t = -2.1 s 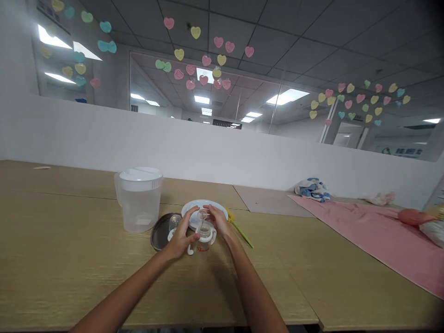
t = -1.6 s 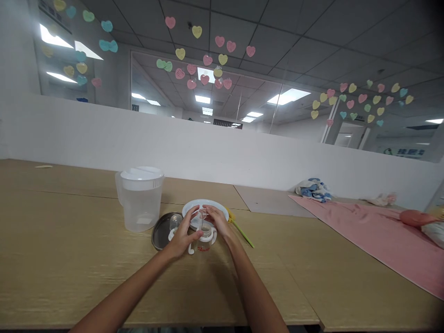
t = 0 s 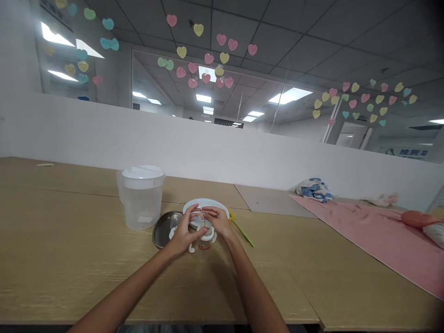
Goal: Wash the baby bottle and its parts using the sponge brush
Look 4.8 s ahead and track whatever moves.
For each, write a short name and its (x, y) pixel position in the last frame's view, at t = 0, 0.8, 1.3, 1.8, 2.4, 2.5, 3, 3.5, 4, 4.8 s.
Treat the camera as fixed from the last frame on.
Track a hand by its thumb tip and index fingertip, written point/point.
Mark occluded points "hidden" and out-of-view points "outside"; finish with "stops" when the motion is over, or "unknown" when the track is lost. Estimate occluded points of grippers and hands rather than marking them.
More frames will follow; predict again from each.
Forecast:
clear straw with round valve disc: (201, 217) (199, 215) (194, 217) (205, 211) (206, 211) (207, 210) (207, 211) (210, 208) stops
left hand: (205, 228)/(199, 206) (199, 217)/(194, 205) (197, 215)/(192, 205) (198, 214)/(202, 207) (204, 212)/(208, 211) (204, 212)/(207, 211) (201, 213)/(204, 213) (203, 212)/(206, 210) (206, 213)/(208, 210) (208, 214)/(210, 211)
right hand: (202, 214)/(201, 210) (205, 209)/(201, 208) (197, 216)/(195, 211) (207, 210)/(211, 203) (210, 208)/(208, 207) (210, 208)/(209, 208) (210, 210)/(208, 211) (219, 205)/(216, 206) (217, 206)/(216, 202) (220, 206)/(217, 207)

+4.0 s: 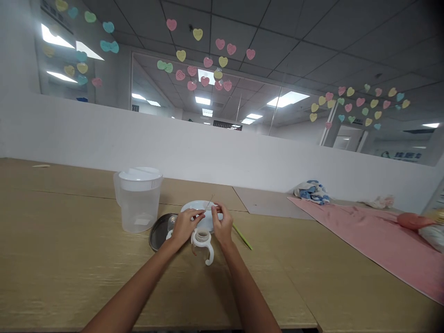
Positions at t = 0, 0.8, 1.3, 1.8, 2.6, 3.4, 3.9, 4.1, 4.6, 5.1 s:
clear straw with round valve disc: (210, 209) (210, 210) (207, 211) (209, 211) (208, 212) (202, 213) (201, 213) (202, 213) (229, 206) (217, 216)
left hand: (203, 215)/(206, 212) (205, 216)/(208, 213) (202, 217)/(206, 215) (203, 219)/(206, 217) (201, 218)/(204, 216) (198, 215)/(200, 214) (201, 216)/(203, 215) (203, 218)/(205, 218) (211, 242)/(215, 233) (215, 238)/(208, 234)
right hand: (214, 208)/(214, 204) (218, 208)/(215, 209) (213, 209)/(211, 210) (215, 209)/(213, 210) (213, 209)/(211, 212) (220, 214)/(215, 211) (203, 216)/(202, 210) (204, 213)/(202, 212) (225, 204)/(223, 204) (221, 215)/(216, 212)

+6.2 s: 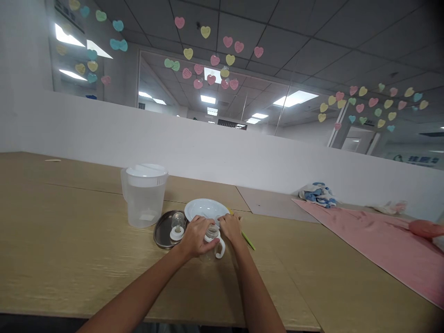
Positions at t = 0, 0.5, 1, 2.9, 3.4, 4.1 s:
clear straw with round valve disc: (216, 224) (215, 223) (215, 221) hidden (222, 197) (220, 219)
left hand: (219, 238)/(216, 227) (218, 237)/(217, 225) (219, 237)/(218, 224) (219, 237)/(218, 225) (219, 236)/(213, 221) (192, 215)/(192, 208)

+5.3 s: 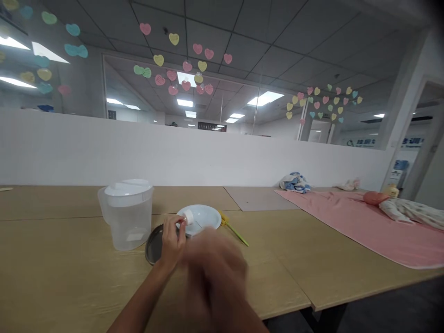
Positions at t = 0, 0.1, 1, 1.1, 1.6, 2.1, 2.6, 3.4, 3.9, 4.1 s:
bottle nipple with white collar: (187, 217) (186, 219) (218, 210) (220, 208) (206, 231) stops

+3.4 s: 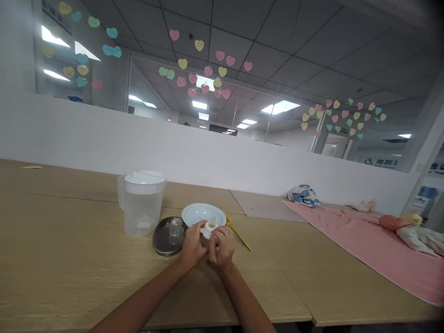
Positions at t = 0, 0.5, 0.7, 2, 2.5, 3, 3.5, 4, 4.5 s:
clear dome bottle cap: (176, 228) (176, 228) (176, 228) (173, 221) (179, 207) (204, 222) (203, 220) (209, 223) (207, 223)
left hand: (210, 240)/(206, 224) (211, 241)/(207, 227) (212, 242)/(206, 224) (179, 215)/(171, 202) (184, 211)/(176, 202) (202, 230)/(200, 221) (196, 227)/(195, 214) (203, 232)/(205, 220) (202, 231)/(202, 217)
right hand: (215, 238)/(212, 234) (216, 231)/(220, 218) (217, 230)/(220, 220) (209, 229)/(214, 225) (208, 230)/(214, 224) (208, 230)/(216, 220) (210, 232)/(212, 220) (208, 235)/(216, 216) (211, 231)/(211, 222)

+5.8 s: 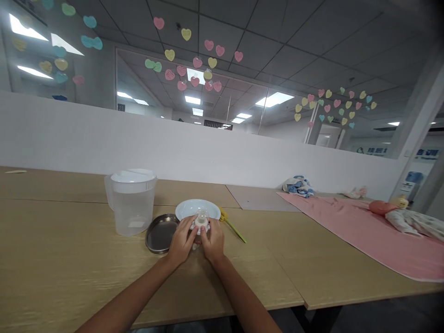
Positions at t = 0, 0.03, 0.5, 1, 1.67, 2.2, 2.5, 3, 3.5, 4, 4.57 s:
clear dome bottle cap: (201, 217) (201, 217) (203, 219) (202, 218) (205, 218) (212, 210) (207, 213) (210, 215) (219, 208) (219, 211) (214, 218)
left hand: (197, 228)/(199, 216) (197, 229)/(199, 216) (200, 235)/(199, 215) (200, 236)/(197, 215) (204, 236)/(200, 213) (206, 239)/(200, 214) stops
right hand: (203, 227)/(203, 222) (203, 227)/(203, 222) (203, 226)/(205, 222) (199, 226)/(206, 222) (201, 224)/(205, 224) (212, 218)/(216, 211) (210, 219)/(214, 212) (207, 222)/(215, 209) (215, 219)/(225, 209) (220, 217)/(224, 207) (219, 217)/(223, 209)

